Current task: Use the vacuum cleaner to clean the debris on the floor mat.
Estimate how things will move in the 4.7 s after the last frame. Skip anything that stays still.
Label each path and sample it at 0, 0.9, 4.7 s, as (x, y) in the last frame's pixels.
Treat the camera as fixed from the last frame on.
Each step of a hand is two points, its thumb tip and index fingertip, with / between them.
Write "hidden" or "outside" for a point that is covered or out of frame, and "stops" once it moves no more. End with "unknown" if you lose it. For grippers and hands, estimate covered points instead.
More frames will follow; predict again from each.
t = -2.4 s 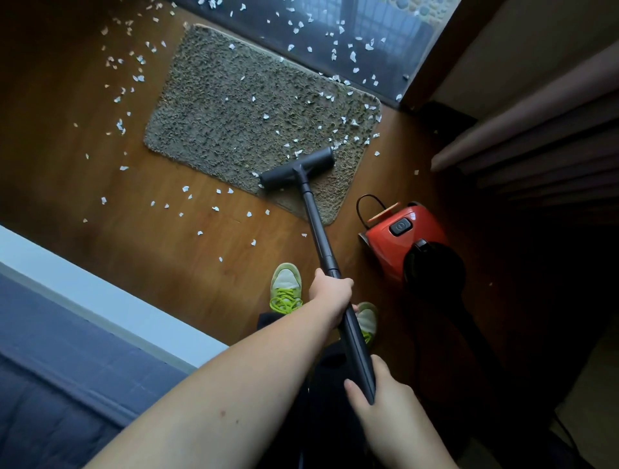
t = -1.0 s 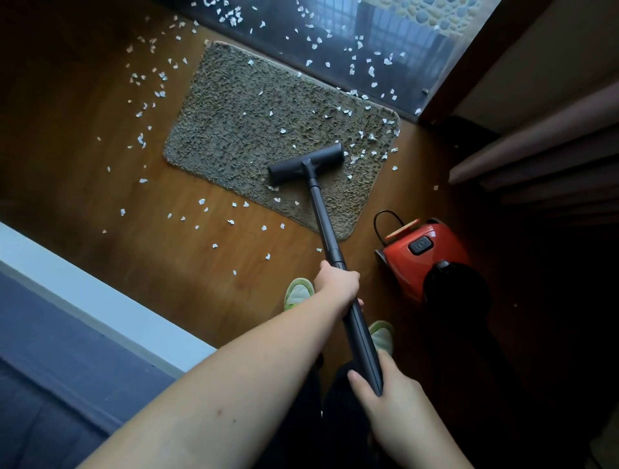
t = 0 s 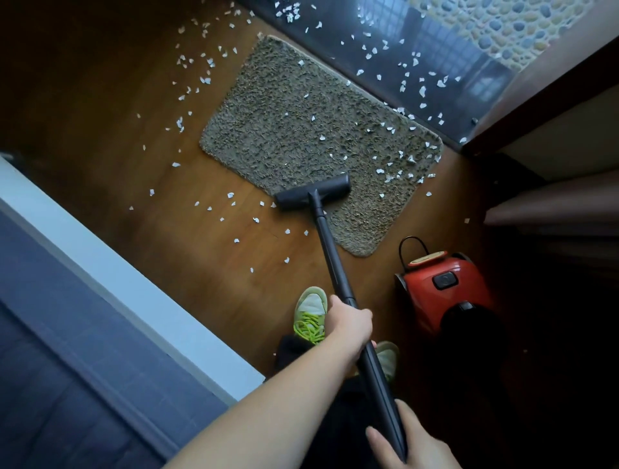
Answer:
black vacuum wand with floor nozzle and hose: (339, 278) (324, 288) (244, 52)
left hand: (362, 313)/(335, 297) (339, 305)/(327, 298) (190, 171)/(227, 166)
right hand: (366, 397)/(384, 363) (334, 414)/(344, 410) (89, 75)/(75, 125)

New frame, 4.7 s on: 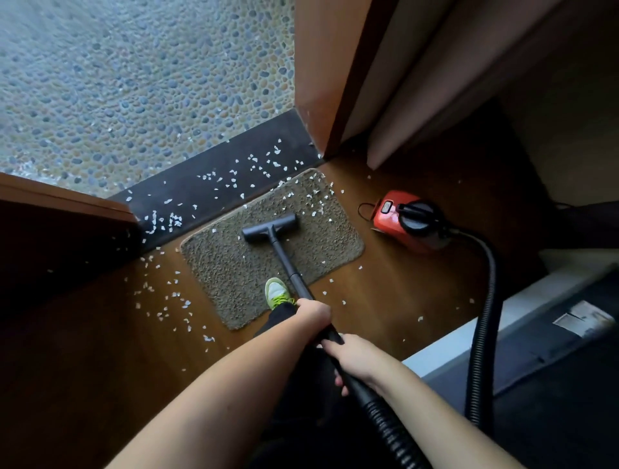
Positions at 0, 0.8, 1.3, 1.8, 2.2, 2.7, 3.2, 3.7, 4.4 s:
black vacuum wand with floor nozzle and hose: (295, 278) (346, 318) (313, 291) (300, 288) (297, 313) (302, 315) (308, 319) (311, 311) (302, 309)
left hand: (329, 328)/(324, 310) (360, 348)/(342, 337) (324, 332)/(303, 315) (299, 331)/(287, 310) (296, 358)/(282, 333) (302, 359)/(287, 335) (310, 355)/(303, 347) (312, 345)/(304, 338) (306, 348)/(296, 343)
right hand: (323, 339)/(327, 357) (362, 391)/(360, 410) (315, 378)/(312, 384) (278, 364)/(277, 375) (275, 399)/(286, 389) (285, 401)/(295, 390) (290, 404)/(297, 406) (296, 391)/(298, 399) (283, 391)/(290, 389)

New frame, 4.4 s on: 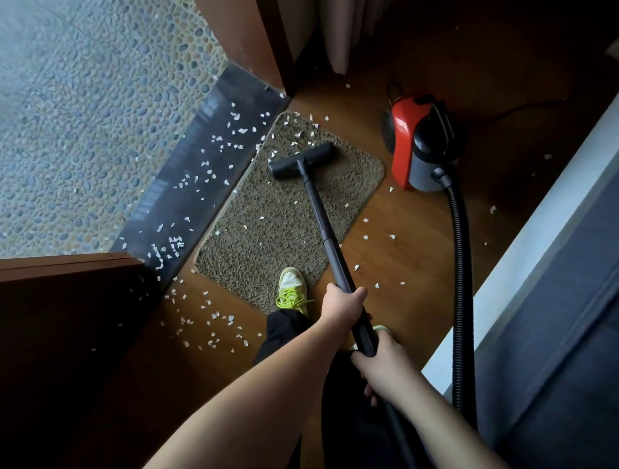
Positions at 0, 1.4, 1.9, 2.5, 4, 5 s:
black vacuum wand with floor nozzle and hose: (331, 245) (322, 223) (340, 241) (327, 217) (308, 209) (303, 188)
left hand: (362, 290)/(349, 291) (343, 250)/(332, 250) (357, 271)/(345, 269) (344, 246)/(333, 245) (333, 237)/(319, 238) (322, 215)/(310, 216)
right hand: (354, 352)/(364, 347) (346, 320)/(350, 317) (367, 344)/(370, 340) (344, 310)/(350, 312) (320, 299)/(327, 300) (310, 269)/(315, 274)

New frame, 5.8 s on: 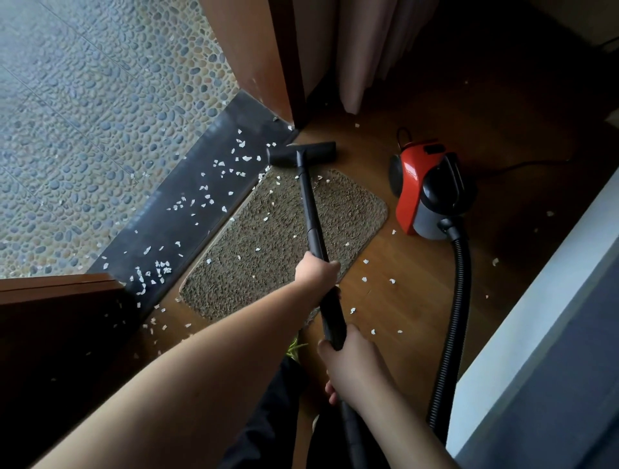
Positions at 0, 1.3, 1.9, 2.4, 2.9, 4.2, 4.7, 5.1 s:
black vacuum wand with floor nozzle and hose: (315, 237) (347, 302) (306, 278) (301, 286) (305, 316) (300, 382) (302, 381) (304, 365)
left hand: (339, 262)/(324, 262) (365, 327)/(351, 322) (325, 304)/(315, 301) (323, 309)/(313, 305) (324, 327)/(316, 322) (311, 382)/(307, 375) (311, 385)/(307, 376) (312, 370)/(310, 364)
right hand: (324, 337)/(329, 336) (364, 429)/(372, 430) (297, 387)/(311, 398) (291, 394)/(307, 402) (296, 425)/(310, 420) (299, 462)/(311, 433) (298, 458)/(310, 436) (299, 436)/(309, 416)

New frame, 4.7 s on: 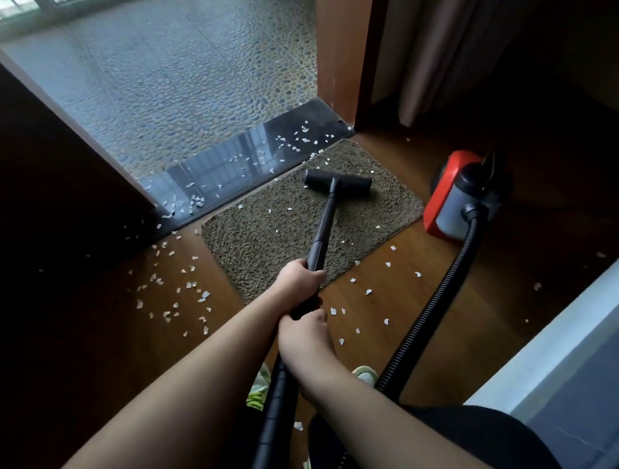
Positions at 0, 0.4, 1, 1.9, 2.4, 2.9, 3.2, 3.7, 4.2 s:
black vacuum wand with floor nozzle and hose: (317, 251) (324, 236) (329, 234) (335, 225) (359, 208) (368, 215) (363, 230) (363, 224) (370, 212)
left hand: (321, 275)/(317, 273) (327, 260)/(325, 259) (338, 255)/(331, 257) (341, 241)/(339, 243) (362, 225)/(360, 226) (365, 231)/(367, 235) (362, 247)/(363, 252) (361, 243)/(363, 246) (371, 230)/(368, 234)
right hand: (291, 315)/(307, 312) (299, 293)/(312, 293) (311, 278)/(317, 294) (315, 268)/(304, 278) (347, 245)/(337, 252) (343, 253)/(339, 261) (339, 276)/(331, 284) (339, 268)/(330, 276) (351, 250)/(339, 260)

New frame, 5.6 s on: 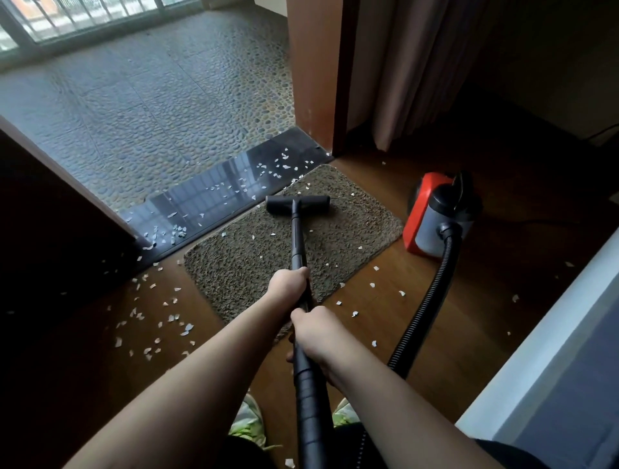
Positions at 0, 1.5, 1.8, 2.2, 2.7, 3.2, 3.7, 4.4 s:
black vacuum wand with floor nozzle and hose: (299, 261) (306, 221) (303, 225) (298, 245) (291, 250) (317, 233) (326, 230) (319, 254)
left hand: (308, 272)/(306, 282) (315, 235)/(313, 240) (313, 239)/(310, 245) (304, 259)/(304, 268) (295, 266)/(297, 272) (321, 250)/(323, 254) (330, 247)/(331, 250) (326, 267)/(328, 275)
right hand: (293, 314)/(290, 325) (301, 269)/(296, 267) (293, 273)/(288, 272) (279, 302)/(284, 295) (270, 308)/(275, 298) (297, 282)/(310, 280) (309, 278)/(321, 275) (298, 310)/(312, 308)

